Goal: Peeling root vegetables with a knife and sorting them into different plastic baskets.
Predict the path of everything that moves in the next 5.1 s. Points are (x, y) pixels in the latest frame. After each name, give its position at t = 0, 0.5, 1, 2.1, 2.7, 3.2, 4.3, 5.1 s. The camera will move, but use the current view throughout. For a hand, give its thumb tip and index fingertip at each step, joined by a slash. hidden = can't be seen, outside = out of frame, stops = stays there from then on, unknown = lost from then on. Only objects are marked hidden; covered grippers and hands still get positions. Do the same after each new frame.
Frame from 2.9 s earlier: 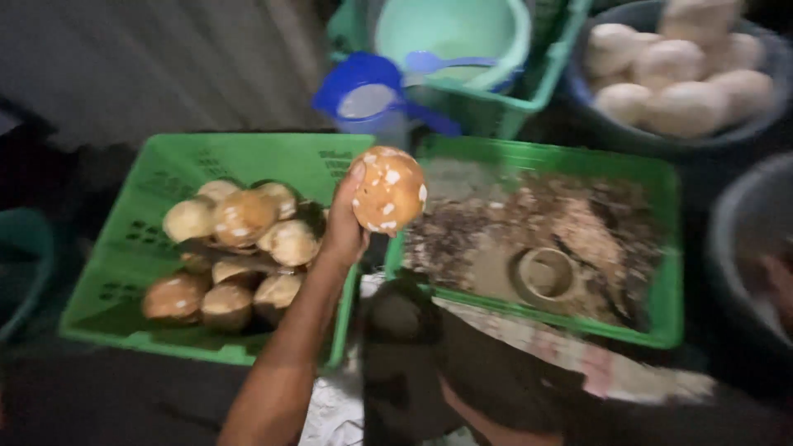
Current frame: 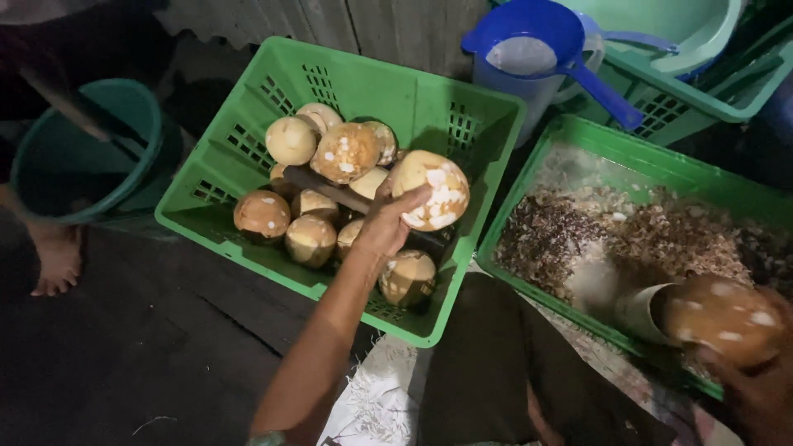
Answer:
brown coconut with white spots: (724, 320) (483, 180) (448, 166) stops
tan coconut with white patches: (430, 190) (379, 174) (375, 173) (475, 218) stops
pale yellow coconut: (354, 237) (354, 237) (354, 237) (369, 240) (373, 245) (429, 246) (618, 303) outside
left hand: (429, 194)/(421, 158) (397, 162)/(361, 155) (395, 153)/(358, 156) (385, 265)/(373, 228) (374, 251)/(367, 223) (381, 224)/(379, 196) (487, 232)/(485, 206) (747, 411)/(774, 315)
right hand: (687, 349)/(745, 287) (454, 224)/(486, 146) (468, 174)/(476, 136) (626, 385)/(622, 376) (617, 405)/(617, 390) (618, 394)/(615, 379) (646, 403)/(642, 387) outside

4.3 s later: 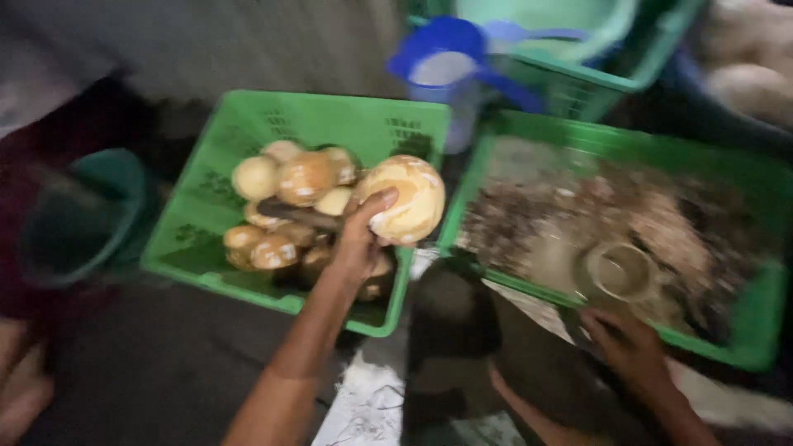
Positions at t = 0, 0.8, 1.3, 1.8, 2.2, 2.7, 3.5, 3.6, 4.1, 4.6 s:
pale yellow coconut: (401, 198) (651, 274) (666, 281) (618, 271) (622, 271) (615, 267) (593, 255) (591, 268) (590, 253) (615, 252)
small black peeling knife: hidden outside outside (754, 315) (772, 318) (763, 295) (624, 275) (624, 258) (610, 272) (634, 280)
left hand: (388, 197)/(394, 181) (641, 302)/(637, 216) (648, 317)/(647, 233) (607, 310)/(602, 229) (616, 317)/(597, 217) (622, 320)/(594, 222) (619, 311)/(600, 232) (619, 309)/(597, 232) (616, 284)/(594, 231) (607, 287)/(595, 237)
right hand: (589, 326)/(585, 314) (761, 307)/(757, 307) outside (708, 343)/(725, 342) (720, 342)/(734, 326) (673, 298)/(682, 278) (588, 262)/(594, 258) (591, 252)/(595, 249) (589, 259)/(592, 256) (603, 260)/(608, 260)

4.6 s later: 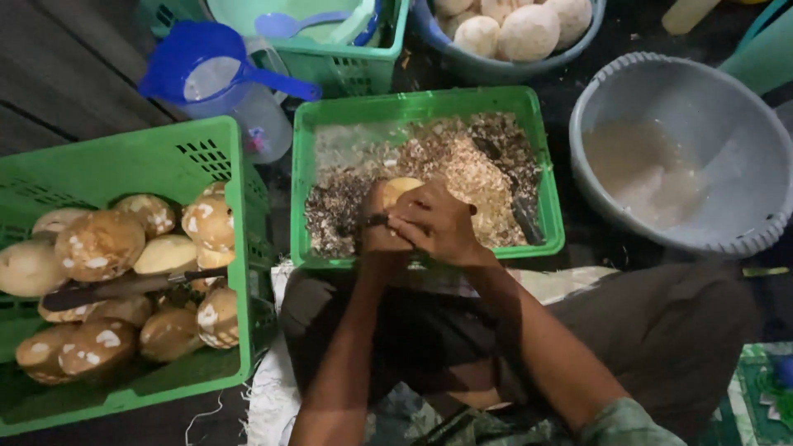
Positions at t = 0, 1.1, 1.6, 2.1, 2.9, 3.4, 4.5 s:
pale yellow coconut: (400, 201) (424, 209) (425, 209) (425, 206) (431, 211) stops
small black peeling knife: (388, 219) (449, 171) (455, 177) (456, 187) (450, 189) (451, 193) (496, 177)
left hand: (417, 231)/(391, 195) (441, 235)/(418, 188) (437, 225)/(412, 175) (446, 227)/(419, 175) (454, 227)/(417, 184) (440, 231)/(418, 196) (447, 237)/(402, 191)
right hand: (403, 211)/(408, 209) (430, 184)/(434, 178) (439, 189)/(441, 185) (439, 197)/(442, 190) (431, 203)/(431, 196) (435, 208)/(436, 203) (462, 196)/(465, 192)

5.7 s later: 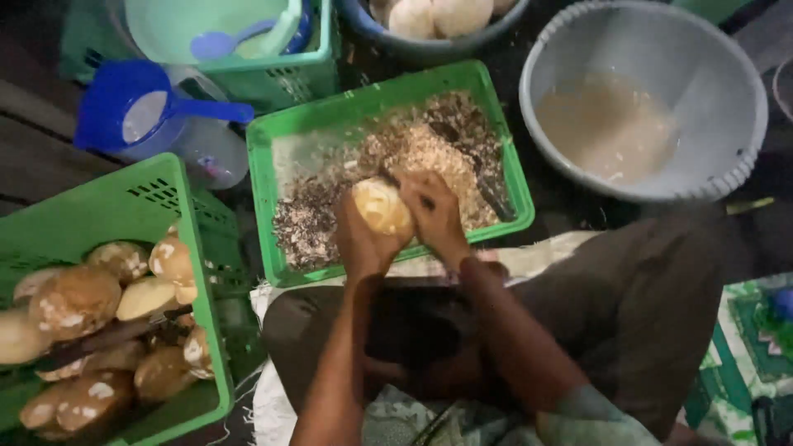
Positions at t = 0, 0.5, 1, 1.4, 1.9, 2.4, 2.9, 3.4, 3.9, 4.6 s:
small black peeling knife: (403, 187) (377, 179) (394, 191) (384, 207) (366, 192) (379, 192) (413, 164) (399, 163) (415, 191) (415, 191)
left hand: (411, 232)/(365, 197) (415, 235)/(361, 203) (408, 220)/(358, 199) (405, 212)/(357, 192) (385, 219)/(368, 217) (393, 211)/(359, 190) (393, 224)/(358, 190) (411, 227)/(352, 185) (391, 219)/(347, 187) (415, 230)/(363, 181)
right hand: (399, 202)/(401, 198) (381, 190)/(380, 184) (385, 195)/(389, 189) (392, 204)/(393, 201) (381, 206)/(387, 199) (385, 198)/(388, 191) (406, 176)/(406, 177) (396, 174)/(395, 170) (416, 188)/(418, 187) (411, 195)/(410, 192)

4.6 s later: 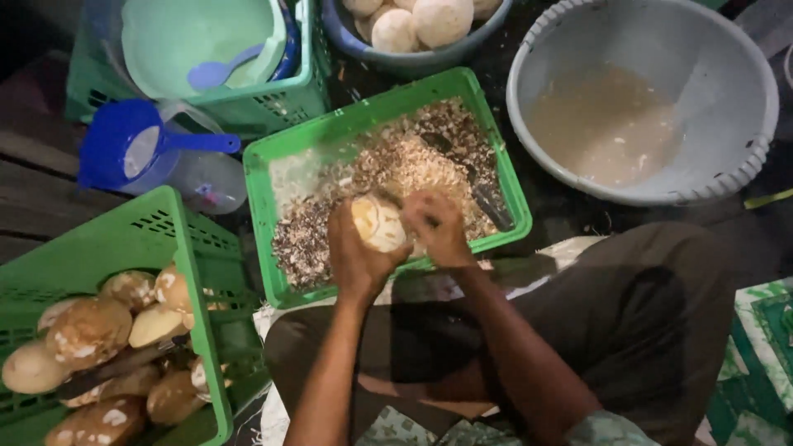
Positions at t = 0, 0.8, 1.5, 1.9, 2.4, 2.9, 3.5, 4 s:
pale yellow coconut: (378, 224) (383, 228) (384, 215) (387, 209) (397, 208) (394, 210) (384, 212) (384, 223)
small black peeling knife: (406, 207) (380, 199) (421, 189) (432, 186) (433, 185) (425, 194) (373, 181) (385, 198)
left hand: (410, 246)/(354, 200) (400, 247)/(370, 197) (409, 252)/(370, 187) (407, 244)/(374, 183) (421, 234)/(387, 181) (415, 244)/(378, 188) (395, 224)/(365, 186) (408, 240)/(376, 200)
right hand: (403, 211)/(402, 208) (383, 201)/(385, 197) (419, 199)/(417, 200) (431, 194)/(431, 194) (435, 190)/(432, 193) (424, 198)/(425, 193) (376, 194)/(378, 186) (382, 200)/(381, 195)

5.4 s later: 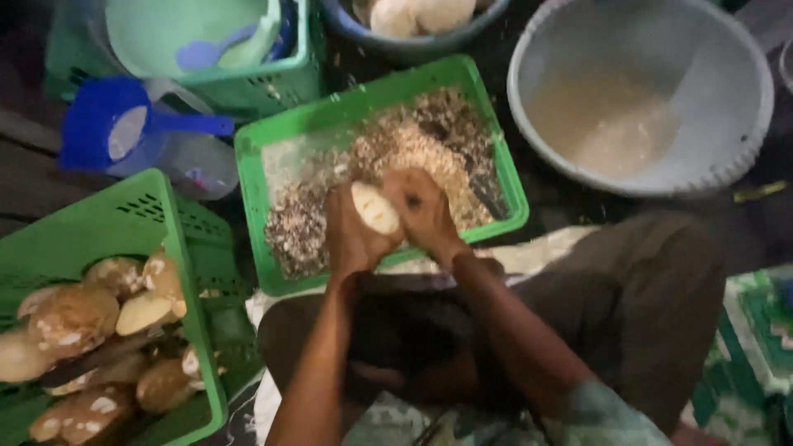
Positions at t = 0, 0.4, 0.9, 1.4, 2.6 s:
small black peeling knife: (396, 192) (390, 185) (367, 195) (397, 179) (361, 199)
left hand: (406, 238)/(367, 199) (412, 234)/(353, 187) (400, 212)/(366, 198) (411, 234)/(352, 183) (399, 231)/(370, 206)
right hand: (382, 202)/(384, 199) (394, 197)/(392, 196) (374, 199)/(374, 195) (395, 187)/(393, 183) (368, 199)/(369, 194)

